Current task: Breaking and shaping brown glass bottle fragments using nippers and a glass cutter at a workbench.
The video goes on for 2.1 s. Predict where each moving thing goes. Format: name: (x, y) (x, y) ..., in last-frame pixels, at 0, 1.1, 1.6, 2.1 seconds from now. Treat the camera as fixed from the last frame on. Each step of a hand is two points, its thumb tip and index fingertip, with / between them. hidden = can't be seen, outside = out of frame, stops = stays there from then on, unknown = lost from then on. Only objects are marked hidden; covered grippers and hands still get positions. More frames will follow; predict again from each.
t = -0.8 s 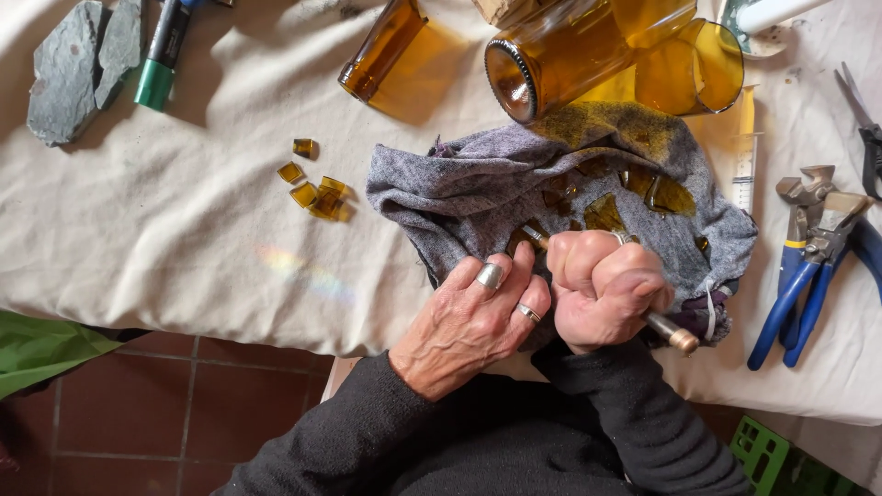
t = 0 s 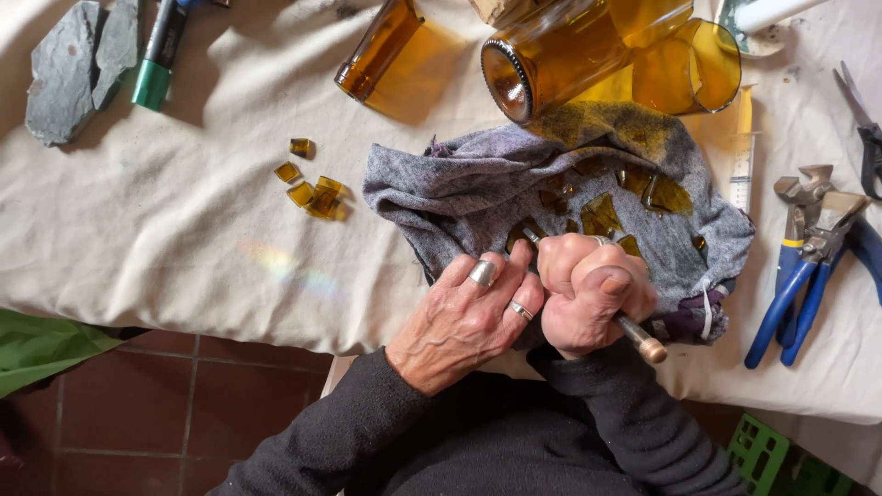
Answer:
metal glass cutter with brass end: (595, 295) (619, 157) stops
blue-handled wide-jaw glass pliers: (810, 267) (820, 257) outside (642, 300)
brown glass fragment: (521, 237) (587, 247) (578, 215) (583, 229)
left hand: (513, 307)/(524, 276) (570, 249)/(562, 238) (556, 213)/(562, 210) (553, 220)/(565, 221)
right hand: (624, 276)/(585, 292) (761, 325)/(813, 314) (881, 347)/(851, 364) (650, 364)/(652, 319)

